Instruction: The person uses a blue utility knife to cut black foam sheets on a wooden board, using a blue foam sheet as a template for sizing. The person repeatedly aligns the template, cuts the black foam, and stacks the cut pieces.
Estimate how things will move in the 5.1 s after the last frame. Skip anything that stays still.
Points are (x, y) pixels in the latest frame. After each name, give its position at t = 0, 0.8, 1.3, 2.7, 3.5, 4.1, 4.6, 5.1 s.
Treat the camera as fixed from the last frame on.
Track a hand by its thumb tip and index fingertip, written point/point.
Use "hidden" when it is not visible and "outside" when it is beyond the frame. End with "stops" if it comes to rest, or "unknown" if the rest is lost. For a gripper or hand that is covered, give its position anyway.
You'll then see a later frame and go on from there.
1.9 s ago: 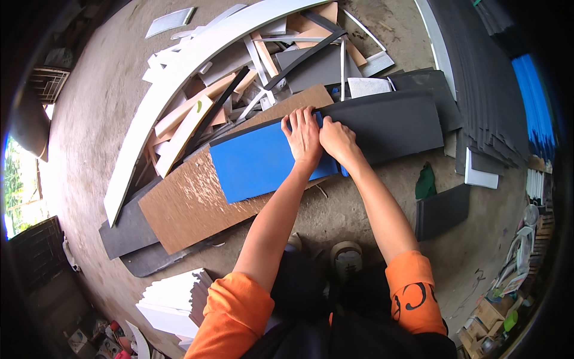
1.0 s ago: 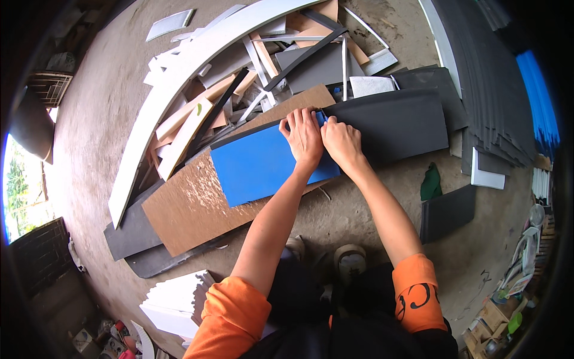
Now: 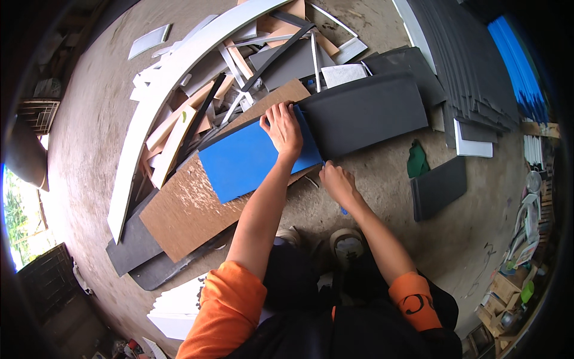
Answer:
blue foam template sheet: (255, 157) (246, 164) (241, 169) hidden (242, 165) (166, 181) stops
blue utility knife: (333, 187) (316, 186) (306, 146) (318, 195) (332, 158) (315, 148) (332, 145) (353, 113)
black foam sheet: (339, 121) (325, 118) (316, 117) hidden (323, 123) (293, 141) (300, 138) (299, 133)
right hand: (322, 170)/(329, 172) (313, 181)/(319, 182) (299, 140)/(307, 141) (310, 184)/(317, 186) (325, 150)/(330, 152) (310, 142)/(316, 144) (326, 141)/(333, 135) (346, 112)/(351, 99)

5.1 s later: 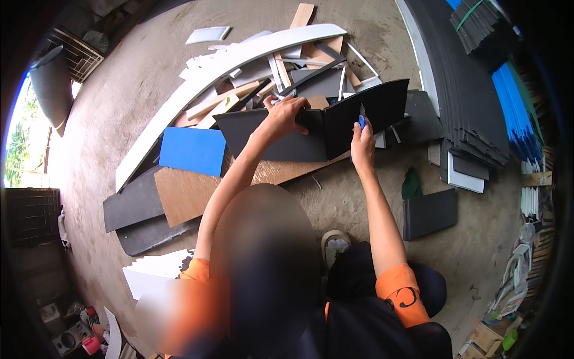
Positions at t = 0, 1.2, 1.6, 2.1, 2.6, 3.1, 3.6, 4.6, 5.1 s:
blue utility knife: (361, 126) (330, 149) (328, 149) (324, 154) (322, 157) (320, 156) (331, 164) (310, 155) (300, 155)
black foam sheet: (318, 131) (315, 138) (315, 140) (316, 141) (316, 140) (314, 139) (317, 149) (307, 137) (305, 134)
left hand: (305, 132)/(306, 108) (313, 140)/(310, 130) (312, 142)/(309, 134) (311, 142)/(310, 136) (315, 140)/(310, 136) (313, 135)/(309, 131) (314, 144)/(306, 136) (297, 143)/(293, 133) (301, 131)/(296, 121)
right hand: (356, 123)/(362, 116) (326, 150)/(333, 154) (326, 151)/(331, 157) (321, 150)/(324, 156) (320, 151)/(322, 155) (317, 154)/(320, 157) (327, 165)/(333, 166) (309, 156)/(313, 152) (297, 153)/(301, 150)

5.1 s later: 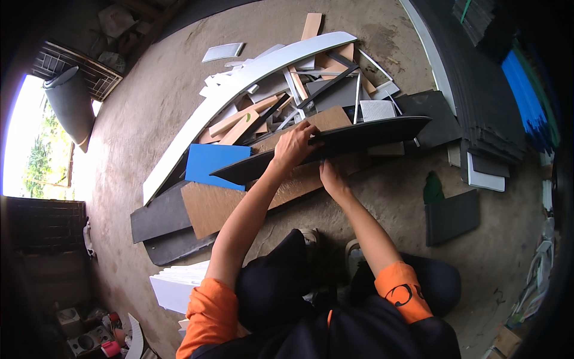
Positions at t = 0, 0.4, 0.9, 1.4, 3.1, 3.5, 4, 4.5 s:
blue utility knife: (323, 165) (327, 164) (333, 163) hidden (427, 135) (382, 150) (395, 188) (398, 201)
black foam sheet: (325, 144) (324, 141) (329, 138) (322, 142) (366, 134) (375, 193) (369, 178) (381, 183)
left hand: (321, 143)/(315, 133) (320, 140)/(313, 127) (328, 139)/(320, 129) (320, 146)/(311, 138) (347, 93)/(342, 77) (335, 131)/(330, 123) (353, 167)/(349, 156) (367, 185)/(366, 163)
right hand: (320, 164)/(324, 160) (320, 161)/(322, 157) (330, 160)/(336, 159) (324, 164)/(327, 157) (411, 110)/(417, 119) (366, 133)/(379, 127) (396, 179)/(403, 177) (393, 191)/(397, 190)

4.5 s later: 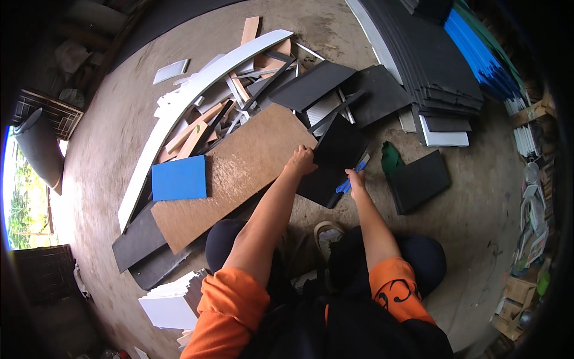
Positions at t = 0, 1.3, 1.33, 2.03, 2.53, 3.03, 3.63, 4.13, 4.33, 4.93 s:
blue foam template sheet: (179, 179) (179, 179) (179, 179) (179, 184) (189, 173) (243, 152) (245, 154) stops
blue utility knife: (352, 177) (274, 157) (273, 157) (265, 143) stops
black foam sheet: (332, 163) (244, 159) (244, 159) (254, 138) stops
left hand: (317, 169)/(311, 148) (239, 181)/(225, 165) (240, 180)/(225, 165) (205, 195)/(189, 199) (197, 196)/(191, 196) (227, 175)/(224, 169) (230, 176)/(223, 169) (234, 180)/(228, 173) stops
right hand: (347, 169)/(352, 168) (271, 159)/(275, 150) (271, 159)/(275, 151) (212, 168)/(206, 153) (229, 166)/(224, 155) (278, 164)/(278, 153) (278, 163)/(279, 151) (272, 163)/(272, 152) (273, 163)/(271, 152) (283, 160)/(282, 153)

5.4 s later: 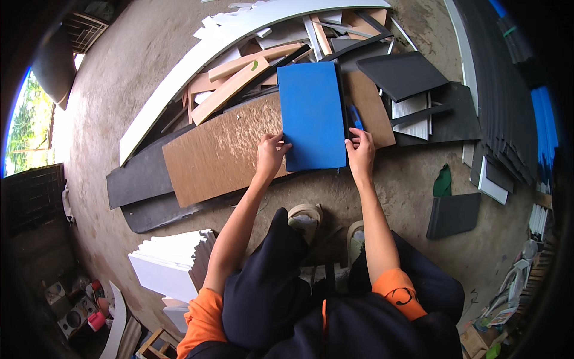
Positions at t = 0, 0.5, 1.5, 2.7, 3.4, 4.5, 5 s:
blue utility knife: (356, 118) (356, 118) (356, 118) (356, 118) (356, 118) (363, 110) (340, 76)
left hand: (290, 145)/(282, 132) (291, 145)/(285, 127) (291, 147)/(285, 131) (292, 94)/(278, 78) (307, 138)/(286, 106) (324, 147)/(322, 90) (327, 147)/(323, 91)
right hand: (347, 141)/(352, 131) (337, 144)/(346, 128) (341, 144)/(347, 125) (341, 146)/(347, 127) (342, 146)/(349, 127) (361, 122)/(369, 111) (340, 76)/(343, 78)

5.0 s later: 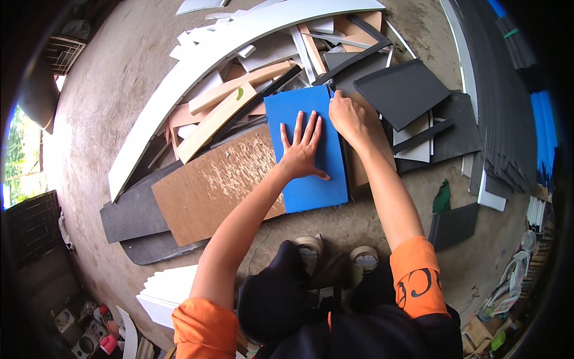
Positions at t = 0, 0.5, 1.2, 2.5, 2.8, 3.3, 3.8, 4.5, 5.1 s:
blue utility knife: (339, 108) (354, 209) (344, 121) (344, 118) (341, 115) (360, 244) (341, 118) (355, 224) (355, 154)
left hand: (325, 180)/(319, 119) (323, 177)/(316, 117) (328, 143)/(321, 117) stops
right hand: (336, 100)/(340, 99) (352, 201)/(353, 198) (337, 103)/(343, 102) (338, 103)/(343, 103) (332, 100)/(337, 100) (352, 223)/(357, 218) (332, 101)/(338, 100) (349, 209)/(354, 206) (343, 147)/(355, 144)

